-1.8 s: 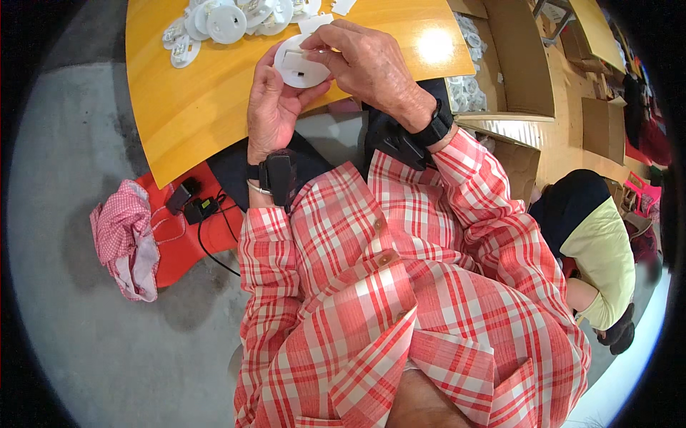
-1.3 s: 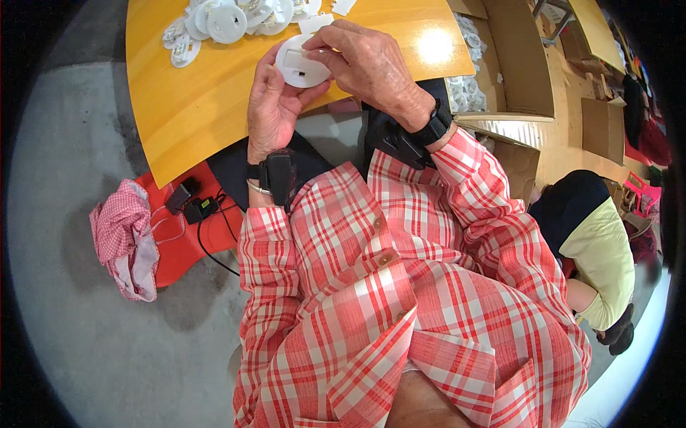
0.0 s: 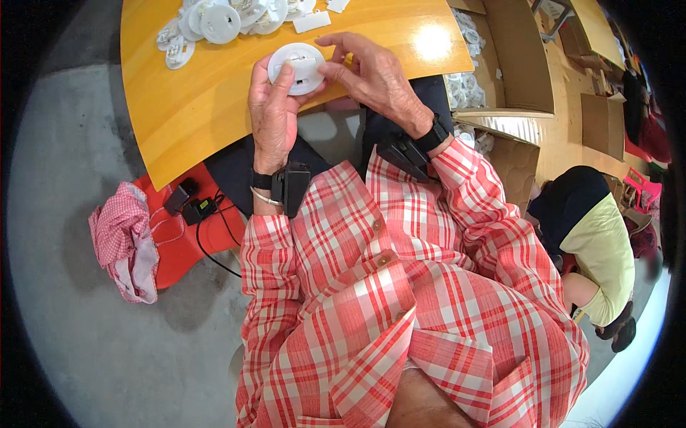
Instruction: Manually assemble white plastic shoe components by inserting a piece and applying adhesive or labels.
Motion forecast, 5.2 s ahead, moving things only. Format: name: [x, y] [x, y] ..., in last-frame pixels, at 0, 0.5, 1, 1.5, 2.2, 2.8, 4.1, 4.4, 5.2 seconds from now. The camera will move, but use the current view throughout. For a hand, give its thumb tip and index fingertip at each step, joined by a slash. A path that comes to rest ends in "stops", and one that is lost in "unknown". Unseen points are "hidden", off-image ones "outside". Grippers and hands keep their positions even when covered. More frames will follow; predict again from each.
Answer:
round white plastic disc: [297, 68] [307, 64] [314, 62] [305, 63] stops
left hand: [287, 66]/[290, 53] [305, 62]/[304, 51] [319, 64]/[310, 53] [300, 58]/[304, 52] [301, 50]/[301, 52] [301, 59]/[302, 52] [308, 59]/[305, 54] [307, 60]/[302, 55] [307, 51]/[308, 55]
right hand: [325, 65]/[324, 46] [324, 56]/[322, 48] [313, 55]/[325, 45] [318, 64]/[320, 44] [316, 63]/[319, 47] [323, 55]/[318, 44] [322, 62]/[319, 45] [323, 63]/[318, 43] [317, 68]/[320, 48]

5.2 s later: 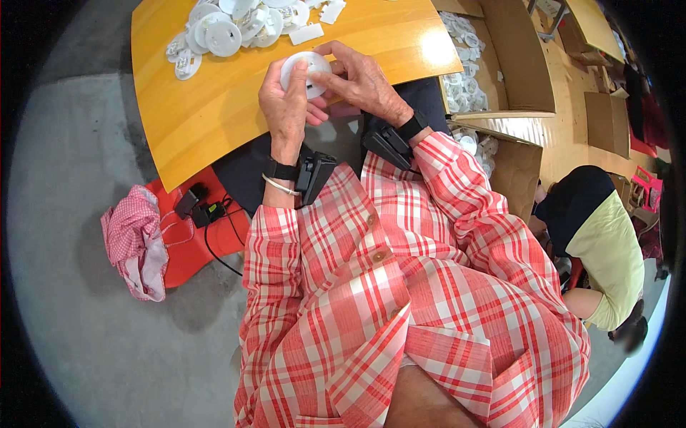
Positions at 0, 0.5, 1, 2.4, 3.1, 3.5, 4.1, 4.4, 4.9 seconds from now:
round white plastic disc: [223, 37] [223, 37] [223, 37] [224, 47] [317, 65] [323, 65] [326, 66] [329, 66] [324, 63]
left hand: [305, 61]/[307, 65] [292, 64]/[306, 66] [301, 69]/[308, 69] [231, 53]/[211, 52] [314, 72]/[300, 49] [321, 72]/[309, 51] [321, 71]/[311, 58] stops
right hand: [316, 77]/[318, 57] [324, 63]/[316, 54] [321, 70]/[322, 59] [469, 163]/[465, 165] [350, 63]/[349, 46] [336, 62]/[331, 49] [336, 64]/[335, 54] [335, 66]/[330, 49] [335, 61]/[327, 47]

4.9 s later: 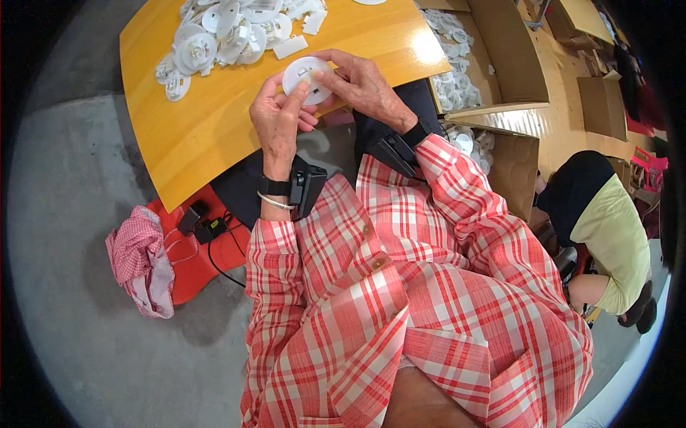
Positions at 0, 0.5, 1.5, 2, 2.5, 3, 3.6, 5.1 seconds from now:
round white plastic disc: [308, 80] [372, 63] hidden hidden hidden hidden hidden hidden
round white disc with open compartment: [198, 50] [198, 50] [180, 72] [244, 83] [258, 89] [264, 87] [276, 87] [287, 85]
small white rectangular cover: [289, 46] [289, 46] [289, 46] [289, 46] [289, 46] [303, 50] [315, 58] [286, 84]
left hand: [307, 84]/[300, 76] [254, 76]/[255, 72] [181, 72]/[176, 65] [211, 95]/[236, 76] [246, 106]/[249, 82] [273, 103]/[255, 80] [267, 95]/[265, 79] [257, 95]/[269, 79]
right hand: [319, 76]/[311, 61] [387, 61]/[380, 48] [464, 173]/[464, 176] [490, 134]/[485, 135] [317, 52]/[316, 34] [310, 53]/[312, 38] [322, 55]/[324, 52] [296, 79]/[299, 70]

